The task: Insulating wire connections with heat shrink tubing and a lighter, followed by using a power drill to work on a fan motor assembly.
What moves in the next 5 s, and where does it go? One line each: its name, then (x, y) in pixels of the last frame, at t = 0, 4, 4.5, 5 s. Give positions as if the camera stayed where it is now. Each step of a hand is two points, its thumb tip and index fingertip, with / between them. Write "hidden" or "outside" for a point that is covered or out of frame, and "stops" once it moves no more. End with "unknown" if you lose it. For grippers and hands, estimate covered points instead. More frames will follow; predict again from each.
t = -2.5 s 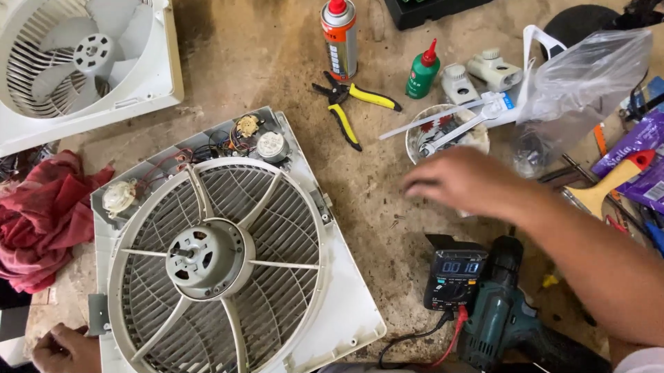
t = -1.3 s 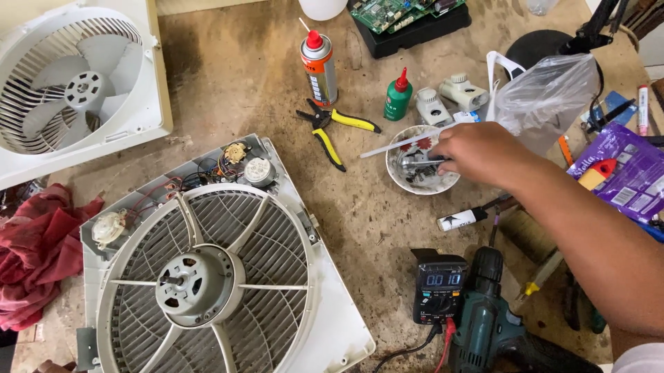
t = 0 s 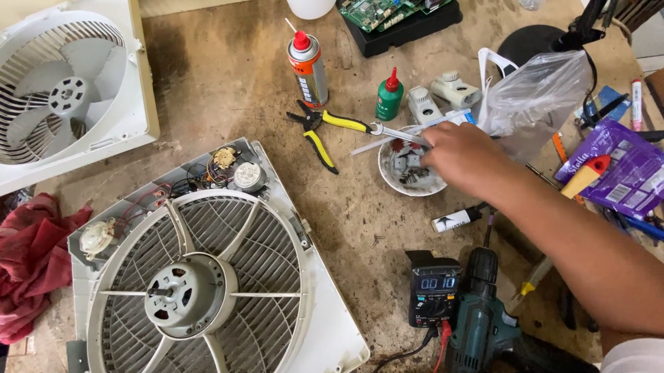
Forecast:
silver wrench: (409, 137) (407, 143) (416, 132) (457, 139)
right hand: (426, 165)/(434, 168) (423, 167)/(424, 150) (434, 138)/(436, 133) (466, 150)/(471, 142)

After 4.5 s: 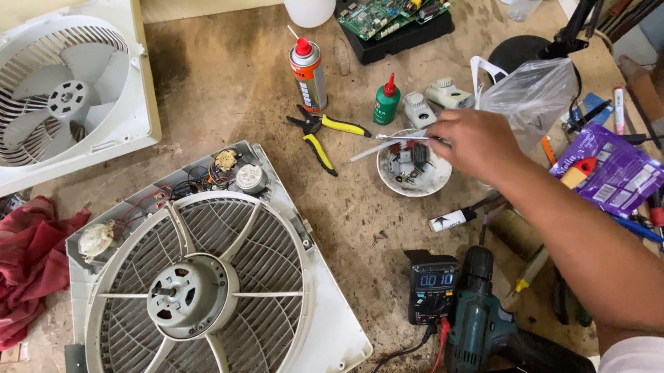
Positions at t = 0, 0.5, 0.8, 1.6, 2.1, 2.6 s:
silver wrench: (413, 138) (453, 144) (488, 189) hidden hidden (475, 195)
small black capacitor: (419, 154) (419, 154) (419, 154) (412, 162) (407, 167) (435, 147)
right hand: (431, 144)/(432, 139) (462, 156)/(466, 148) (492, 201)/(497, 193) (429, 171)/(415, 150) (412, 176)/(410, 161) (433, 157)/(428, 151)

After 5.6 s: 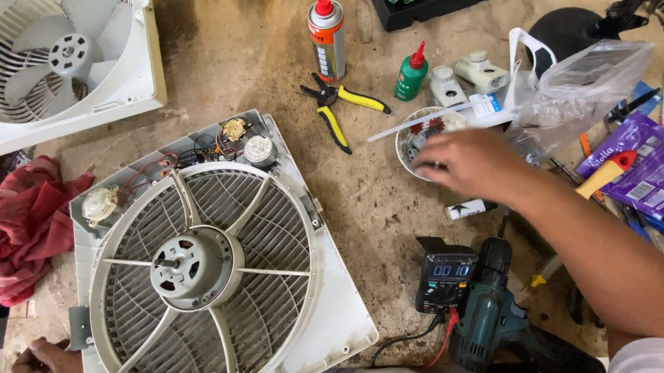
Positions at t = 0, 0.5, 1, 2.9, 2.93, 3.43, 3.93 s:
green and black cordless drill: (490, 313) (490, 313) (490, 313) (493, 316) (493, 314) (655, 363) outside
small metal screws: hidden (414, 212) (426, 205) hidden hidden hidden hidden
right hand: (426, 175)/(421, 171) (409, 221)/(403, 217) (431, 200)/(418, 192) (502, 360)/(511, 280) (502, 359)/(512, 281) (602, 369)/outside outside/(575, 335)

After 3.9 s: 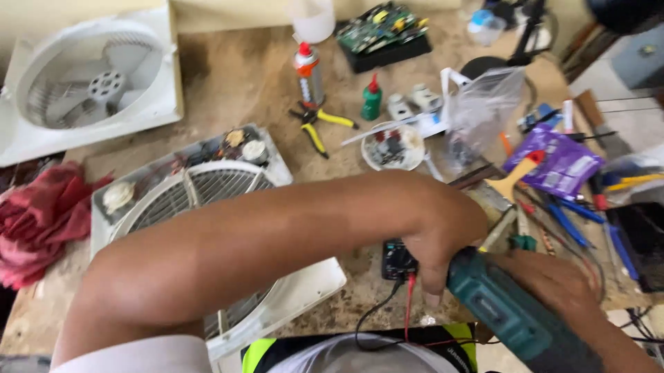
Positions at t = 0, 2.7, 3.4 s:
green and black cordless drill: (506, 314) hidden (498, 199)
small metal screws: hidden (373, 172) (349, 191)
left hand: (429, 306)/(432, 264) (372, 174)/(373, 170) (344, 198)/(353, 197)

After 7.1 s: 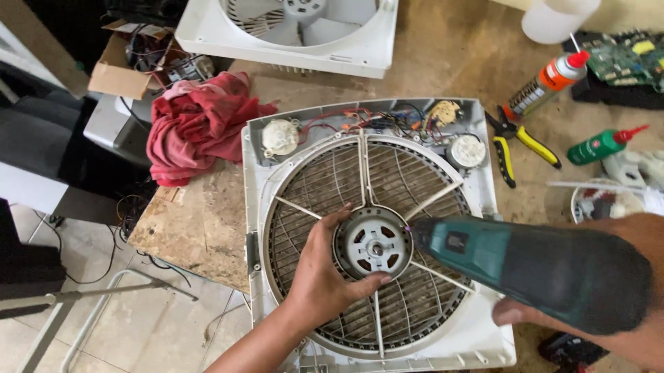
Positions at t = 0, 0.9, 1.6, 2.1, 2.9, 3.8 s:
green and black cordless drill: (529, 264) (478, 273) (486, 262) (476, 258) (458, 266) (462, 264)
right hand: (494, 312)/(517, 277) (511, 298)/(543, 309) (473, 309)/(508, 307) (477, 311)/(475, 307) (477, 303)/(521, 290) (475, 314)/(501, 291)

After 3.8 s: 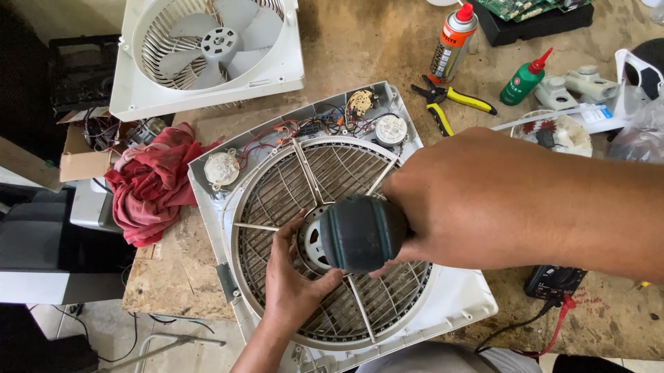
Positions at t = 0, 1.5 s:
green and black cordless drill: (361, 234) (656, 207)
left hand: (340, 267)/(300, 221) (329, 245)/(295, 207)
right hand: (378, 275)/(404, 247) (631, 255)/(601, 210)

